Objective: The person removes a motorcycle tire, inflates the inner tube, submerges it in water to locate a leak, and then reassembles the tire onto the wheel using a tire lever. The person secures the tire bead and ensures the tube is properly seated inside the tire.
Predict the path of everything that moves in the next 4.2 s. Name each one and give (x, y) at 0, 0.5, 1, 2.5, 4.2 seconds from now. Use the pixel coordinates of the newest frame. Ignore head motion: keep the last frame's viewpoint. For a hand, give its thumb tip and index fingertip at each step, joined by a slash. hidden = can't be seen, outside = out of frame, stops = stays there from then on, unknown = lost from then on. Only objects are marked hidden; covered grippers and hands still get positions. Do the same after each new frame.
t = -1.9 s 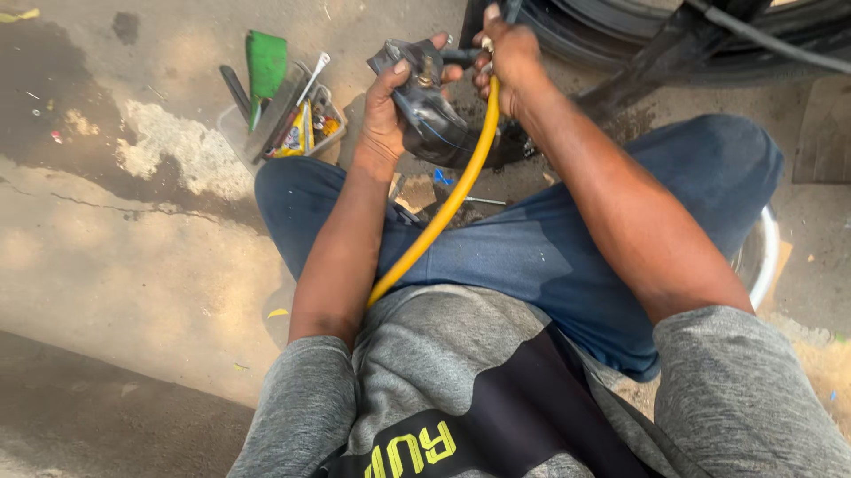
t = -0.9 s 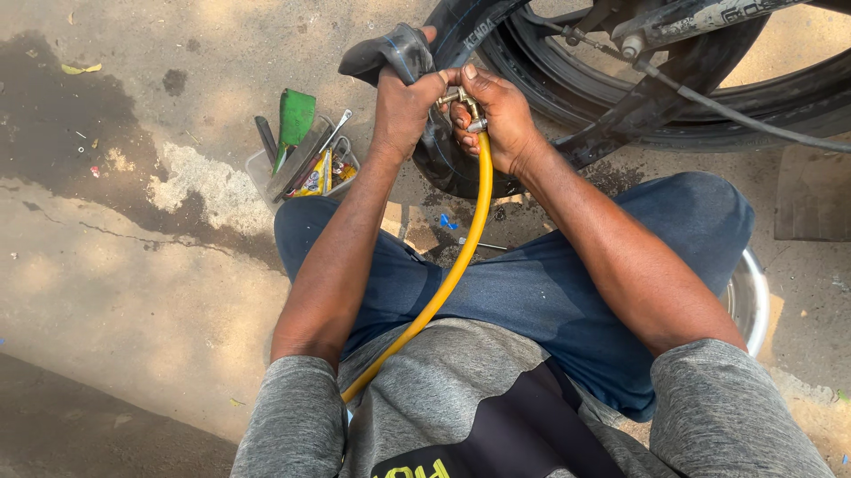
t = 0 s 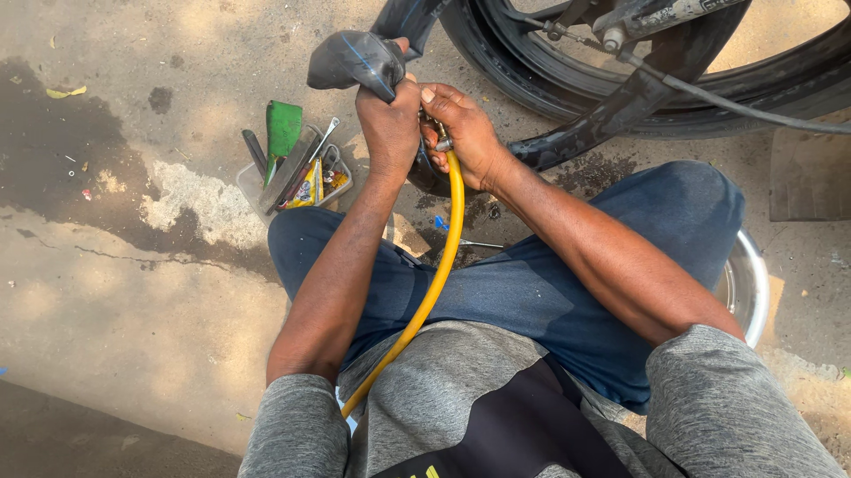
black rubber inner tube: (362, 60) (335, 73) (348, 126) (308, 132) (384, 120)
yellow air hose with metal chuck: (448, 259) (436, 287) (434, 292) (421, 309) (275, 190)
left hand: (406, 86)/(403, 49) (389, 105)/(387, 72) (379, 132)/(361, 128) (362, 147)/(339, 142) unknown
right hand: (428, 92)/(409, 99) (412, 117)/(394, 115) (401, 143)/(380, 138) (371, 161)/(368, 150) (527, 211)/(533, 118)

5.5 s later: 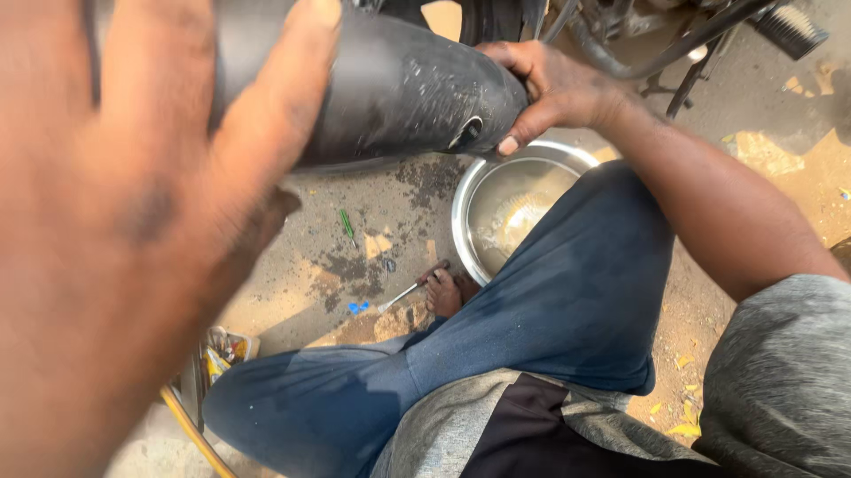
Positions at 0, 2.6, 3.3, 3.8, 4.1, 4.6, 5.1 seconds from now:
black rubber inner tube: (392, 93) (387, 301) (387, 305) (383, 303) (388, 301) (378, 301) (304, 325)
left hand: (252, 171)/(309, 41) (481, 261)/(499, 217) (482, 261)/(499, 220) (481, 259)/(498, 220) (480, 260)/(499, 220) (502, 237)/(505, 212) (417, 300)/(423, 258)

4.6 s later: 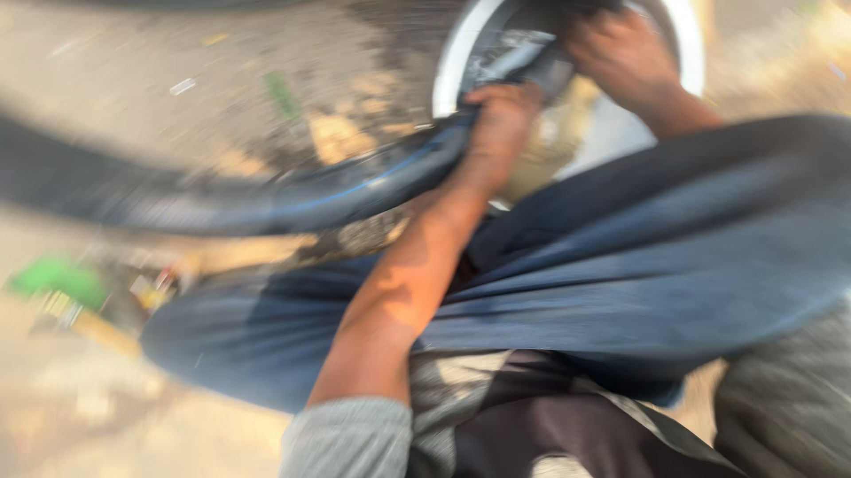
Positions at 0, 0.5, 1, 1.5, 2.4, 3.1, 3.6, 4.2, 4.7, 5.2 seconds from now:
black rubber inner tube: (359, 186) (286, 237) (329, 271) (311, 274) (333, 266) (328, 265) (331, 265) (321, 268) (323, 263) (329, 264)
small green-handled valve tool: (281, 96) (281, 96) (281, 96) (281, 96) (240, 204) (241, 221) (242, 230) (233, 246) (221, 227) (219, 219)
left hand: (518, 109)/(528, 73) (414, 224)/(423, 177) (295, 326)/(271, 284) (260, 295)/(215, 283) (249, 249)/(234, 254) (250, 249)/(233, 252) (248, 252)/(233, 257) (241, 258)/(224, 264) (240, 256)/(230, 262) (244, 246)/(223, 244)
right hand: (585, 64)/(580, 49) (620, 111)/(622, 50) (360, 117)/(372, 73) (292, 95)/(293, 63) (249, 207)/(225, 160) (226, 194)/(234, 182) (232, 204)/(233, 199) (215, 221)/(219, 209) (222, 229)/(209, 214) (216, 223)/(193, 209)

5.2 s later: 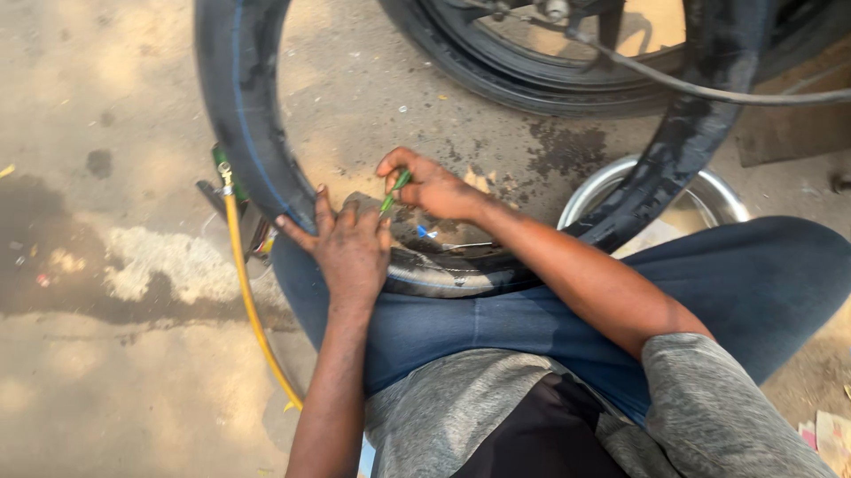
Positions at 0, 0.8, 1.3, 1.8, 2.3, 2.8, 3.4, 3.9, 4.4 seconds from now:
black rubber inner tube: (419, 275) (418, 275) (416, 276) (424, 278) (462, 274) (462, 274) (324, 152) (386, 157) (404, 153)
small green-handled valve tool: (394, 191) (393, 205) (392, 204) (396, 186) (491, 154) (496, 165) (508, 165) stops
left hand: (383, 222)/(370, 213) (379, 229)/(365, 228) (380, 227)/(365, 232) (380, 214)/(371, 220) (468, 161)/(461, 165) (298, 162)/(209, 132) outside outside unknown
right hand: (386, 194)/(378, 177) (393, 177)/(401, 181) (396, 180)/(403, 184) (400, 175)/(398, 162) (500, 135)/(496, 144) (512, 154)/(525, 150) (493, 148)/(498, 129) (597, 160)/(618, 133) (619, 185)/(640, 172)

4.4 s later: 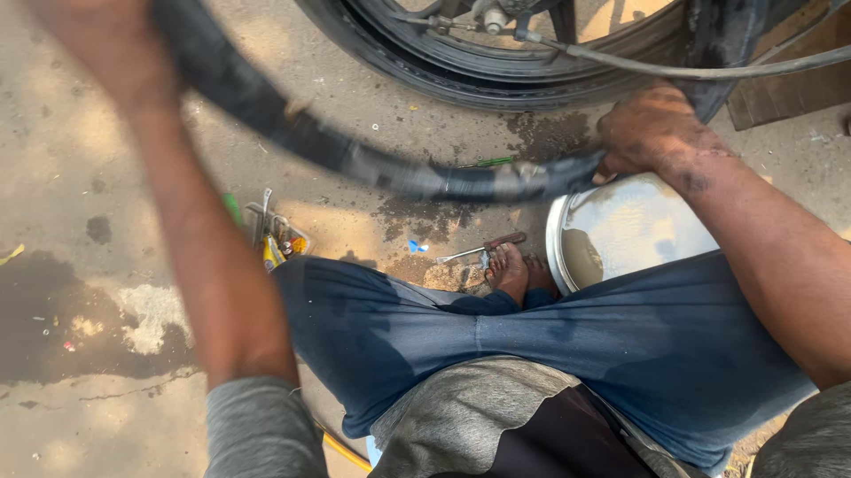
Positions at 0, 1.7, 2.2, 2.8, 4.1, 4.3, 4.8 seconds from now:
black rubber inner tube: (386, 170) outside (757, 77) stops
motorcycle front wheel with black tire: (505, 37) (505, 37) outside (493, 23) (404, 47) (405, 42) (415, 12)

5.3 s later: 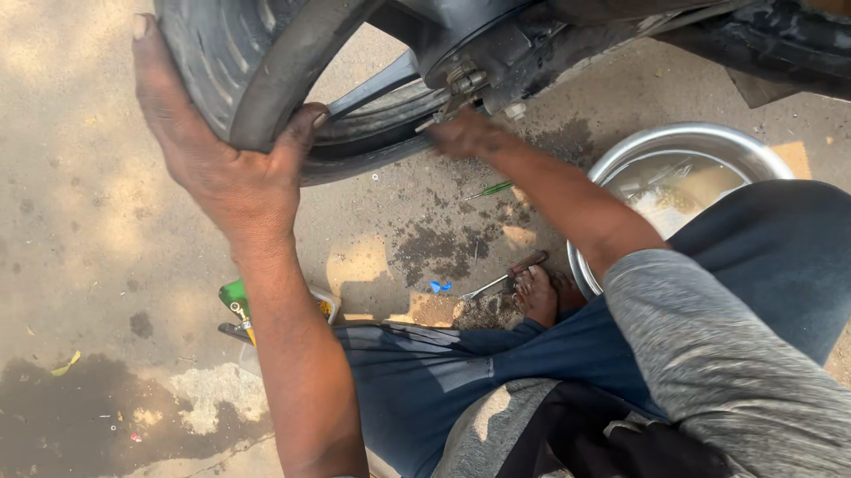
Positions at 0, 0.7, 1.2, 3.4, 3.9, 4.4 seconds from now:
black rubber inner tube: (778, 46) (778, 46) (778, 46) hidden hidden (343, 243)
motorcycle front wheel with black tire: (399, 66) (392, 55) (395, 73) outside (507, 209) (507, 209)
left hand: (327, 129)/(171, 68) (287, 72)/outside (294, 132)/(170, 104) outside unknown
right hand: (421, 144)/(420, 127) (343, 180)/(354, 154) (479, 106)/(488, 101) unknown

